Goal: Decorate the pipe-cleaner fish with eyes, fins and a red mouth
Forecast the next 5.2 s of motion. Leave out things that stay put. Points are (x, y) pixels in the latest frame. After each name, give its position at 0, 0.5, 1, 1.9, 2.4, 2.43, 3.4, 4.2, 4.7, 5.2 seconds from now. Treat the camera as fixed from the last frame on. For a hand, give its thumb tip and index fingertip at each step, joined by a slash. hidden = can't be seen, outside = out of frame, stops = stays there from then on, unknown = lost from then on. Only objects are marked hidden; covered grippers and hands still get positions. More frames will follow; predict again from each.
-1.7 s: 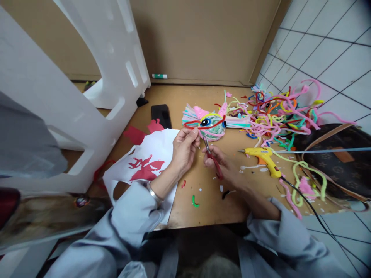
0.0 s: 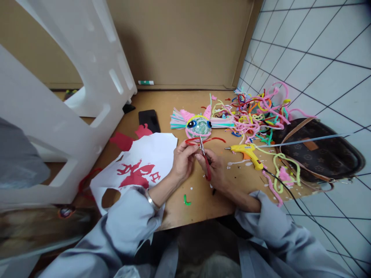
red pipe cleaner: (196, 140) (193, 133) (190, 128) (195, 128) (203, 123) (204, 123) (202, 126) (199, 132) stops
red-handled scissors: (206, 161) (205, 164) (201, 180) (192, 176) stops
left hand: (199, 147)/(195, 147) (191, 141)/(187, 142) (188, 136)/(184, 137) (193, 134)/(189, 136) (205, 129)/(199, 133) (205, 129)/(199, 133) (197, 114)/(198, 112) (198, 125)/(200, 124) (198, 128)/(200, 125) (201, 130)/(198, 126)
right hand: (196, 157)/(194, 159) (195, 164)/(198, 161) (203, 178)/(196, 166) (193, 171)/(190, 171) (207, 131)/(206, 130) (207, 131)/(206, 131) (207, 133)/(204, 134) (204, 137)/(203, 140) stops

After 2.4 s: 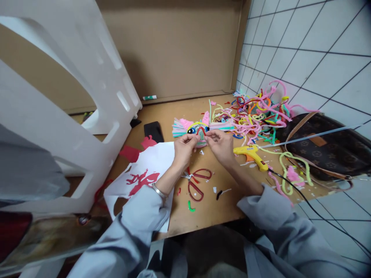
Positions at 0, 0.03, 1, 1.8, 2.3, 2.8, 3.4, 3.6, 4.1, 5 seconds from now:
red pipe cleaner: (201, 129) (201, 129) (201, 132) (198, 138) stops
left hand: (202, 135)/(197, 139) (202, 135)/(197, 140) (194, 121)/(196, 119) (196, 132)/(198, 130) (196, 134)/(198, 132) (199, 136)/(197, 133) stops
right hand: (205, 137)/(204, 136) (205, 137)/(204, 136) (207, 138)/(204, 140) (204, 143)/(203, 145) (204, 143)/(204, 146) (204, 144)/(203, 146) (205, 144)/(203, 146) (205, 143)/(204, 146) (204, 144)/(205, 146) (201, 145)/(195, 145)

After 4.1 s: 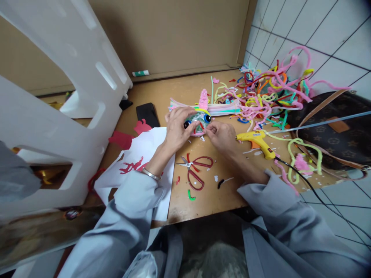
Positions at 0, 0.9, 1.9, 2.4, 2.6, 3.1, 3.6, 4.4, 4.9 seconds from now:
left hand: (200, 121)/(197, 114) (200, 121)/(198, 115) (194, 115)/(198, 115) (190, 112)/(193, 104) (192, 118)/(196, 110) (192, 119)/(200, 116) (197, 118)/(199, 117) stops
right hand: (205, 130)/(206, 132) (201, 131)/(195, 131) (199, 133)/(195, 132) (198, 133)/(195, 133) (199, 133)/(195, 133) (198, 134)/(195, 133) (198, 134)/(195, 133) (199, 135)/(192, 133) (201, 134)/(191, 133)

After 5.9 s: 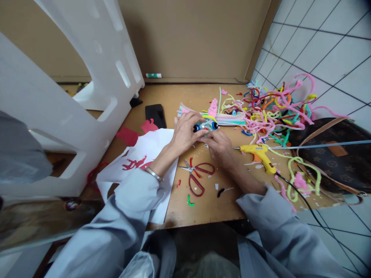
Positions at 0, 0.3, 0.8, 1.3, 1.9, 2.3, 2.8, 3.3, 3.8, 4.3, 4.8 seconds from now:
right hand: (207, 141)/(197, 139) (207, 141)/(198, 140) (218, 135)/(209, 135) (214, 136)/(212, 138) (209, 136)/(209, 140) (208, 140)/(199, 140) (208, 140)/(198, 140) (207, 141)/(198, 139) (206, 141)/(197, 138) (207, 141)/(197, 139) (216, 140)/(207, 141)

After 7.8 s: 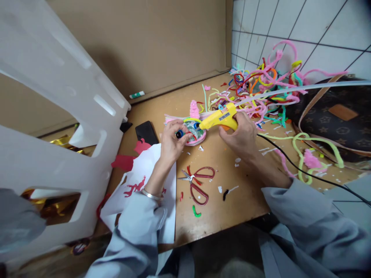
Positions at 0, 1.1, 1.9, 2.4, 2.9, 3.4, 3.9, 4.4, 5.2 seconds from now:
yellow hot glue gun: (221, 118) (217, 122) (216, 123) (216, 123) (218, 122) (226, 127) (242, 146) stops
right hand: (221, 127)/(227, 121) (219, 130)/(223, 125) (222, 131)/(222, 126) (222, 131)/(221, 126) (223, 130)/(224, 125) (228, 136)/(233, 132) (227, 130)/(229, 130) (200, 134)/(203, 121) (195, 136)/(201, 123)

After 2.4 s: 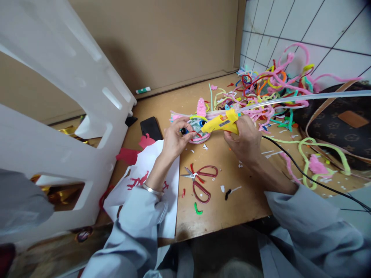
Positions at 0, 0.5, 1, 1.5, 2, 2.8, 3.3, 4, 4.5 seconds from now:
yellow hot glue gun: (223, 122) (225, 122) (232, 127) (247, 147) stops
right hand: (229, 131)/(228, 125) (230, 130)/(231, 125) (234, 136)/(239, 133) (234, 130)/(236, 130) (205, 132)/(209, 120) (201, 135)/(207, 121) stops

